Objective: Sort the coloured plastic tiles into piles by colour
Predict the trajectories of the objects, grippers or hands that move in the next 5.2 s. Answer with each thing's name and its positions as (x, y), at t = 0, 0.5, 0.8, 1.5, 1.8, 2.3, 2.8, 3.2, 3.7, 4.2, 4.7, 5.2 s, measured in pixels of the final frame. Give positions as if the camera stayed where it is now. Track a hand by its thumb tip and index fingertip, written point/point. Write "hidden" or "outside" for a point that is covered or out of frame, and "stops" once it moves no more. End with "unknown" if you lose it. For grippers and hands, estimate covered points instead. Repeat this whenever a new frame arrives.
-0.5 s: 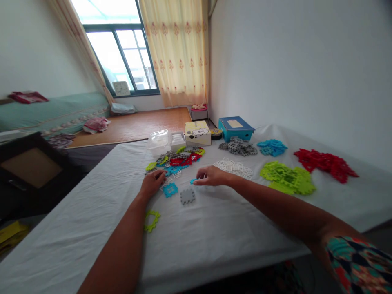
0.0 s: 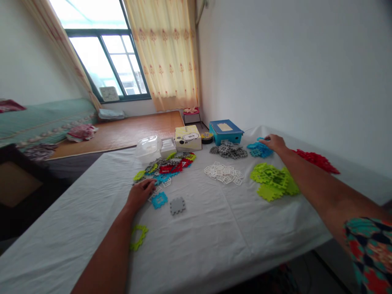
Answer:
solid grey square tile: (178, 206) (178, 206) (178, 206) (183, 205) (190, 197) (189, 197) (190, 198) (190, 193) (190, 193) (191, 193) (191, 192) (189, 195)
lime green frame tile: (138, 237) (138, 237) (138, 237) (138, 237) (138, 237) (138, 237) (138, 237) (162, 219) (189, 198) (202, 190) (258, 176) hidden
left hand: (155, 183)/(157, 183) (156, 182)/(156, 183) (155, 182)/(157, 183) (154, 183)/(156, 183) (155, 183)/(156, 182) (164, 172)/(166, 172) (153, 197)/(154, 194) (159, 235)/(162, 217) (188, 209)/(187, 198) (200, 198)/(199, 188) (169, 176)/(173, 173) (167, 184)/(170, 181)
right hand: (259, 140)/(264, 141) (258, 147)/(257, 145) (205, 181)/(199, 177) (185, 213)/(183, 201) (190, 206)/(188, 192) (190, 205)/(188, 193) (192, 197)/(190, 195) (193, 196)/(191, 190) (193, 206)/(185, 197) (207, 199)/(200, 189) (251, 179)/(249, 172) (188, 200)/(184, 195)

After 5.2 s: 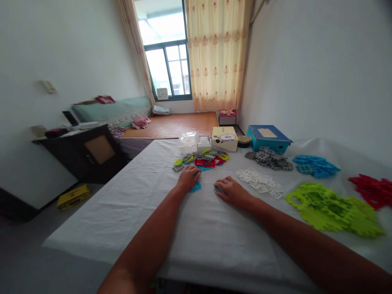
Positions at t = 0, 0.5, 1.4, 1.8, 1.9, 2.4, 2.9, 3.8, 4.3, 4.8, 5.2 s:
solid grey square tile: (218, 189) (220, 188) (250, 155) hidden hidden hidden hidden hidden hidden hidden hidden
heap of mixed colour tiles: (202, 161) (202, 161) (202, 161) (202, 161) (201, 161) (201, 162) (202, 184) (200, 194) (203, 185) stops
lime green frame tile: hidden hidden hidden hidden hidden hidden (219, 189) (219, 189) (219, 189) (223, 183) (226, 179)
left hand: (200, 173)/(202, 172) (200, 174)/(202, 174) (199, 174)/(202, 174) (194, 169)/(195, 164) (189, 167)/(187, 161) (189, 166)/(189, 162) (199, 177)/(201, 174) (194, 172)/(197, 171) (186, 161)/(192, 164) (186, 162)/(192, 165) (189, 163)/(193, 167)
right hand: (217, 194)/(213, 188) (220, 194)/(216, 185) (238, 168)/(239, 160) (233, 158)/(233, 153) (219, 161)/(219, 156) (211, 161)/(209, 157) (208, 154)/(207, 155) (188, 160)/(188, 156) (188, 224)/(178, 215) (210, 186)/(210, 171) (221, 183)/(216, 173)

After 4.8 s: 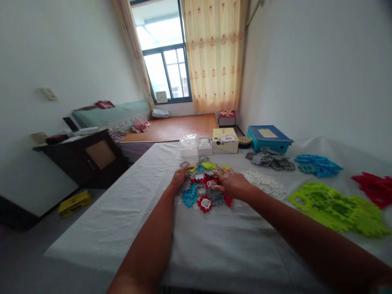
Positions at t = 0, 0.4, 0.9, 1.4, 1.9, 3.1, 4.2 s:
lime green frame tile: (226, 186) (229, 182) (230, 183) (227, 177) (229, 180) (309, 195) (301, 199)
right hand: (213, 188)/(212, 173) (224, 185)/(218, 175) (227, 189)/(226, 180) (230, 178)/(226, 174) (230, 186)/(227, 175) (312, 208)/(303, 199) (225, 174)/(225, 171)

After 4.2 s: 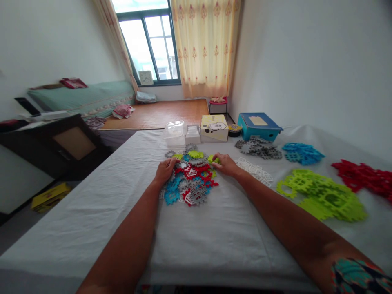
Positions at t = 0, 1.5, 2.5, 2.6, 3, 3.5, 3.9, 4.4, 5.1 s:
lime green frame tile: (213, 159) (215, 164) (215, 175) (216, 177) (219, 179) (299, 165) hidden hidden hidden
right hand: (213, 164)/(213, 161) (290, 171)/(293, 165) (220, 169)/(213, 166) (218, 173)/(214, 172) (223, 186)/(215, 175) (298, 174)/(291, 164) (328, 176)/(323, 168) (206, 160)/(203, 157) (199, 165)/(196, 157)

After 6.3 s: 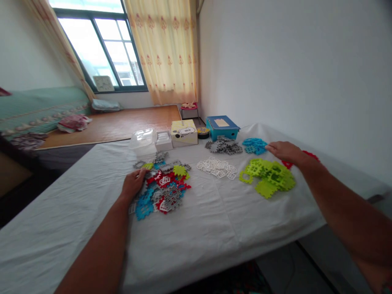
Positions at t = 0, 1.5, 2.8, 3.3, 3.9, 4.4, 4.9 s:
lime green frame tile: (186, 176) (186, 176) (195, 182) (228, 166) hidden hidden hidden
red frame tile: hidden hidden (180, 174) (180, 174) (180, 174) (180, 174) (190, 175)

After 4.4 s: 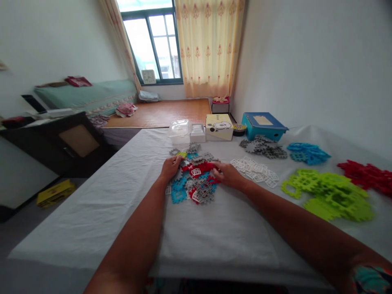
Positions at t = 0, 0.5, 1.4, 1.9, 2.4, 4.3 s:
red frame tile: (212, 167) (221, 171) outside hidden hidden hidden
red frame tile: hidden (205, 167) (205, 167) (205, 167) (205, 167) (384, 161)
right hand: (213, 171)/(208, 165) (220, 173)/(219, 167) (388, 166)/outside unknown

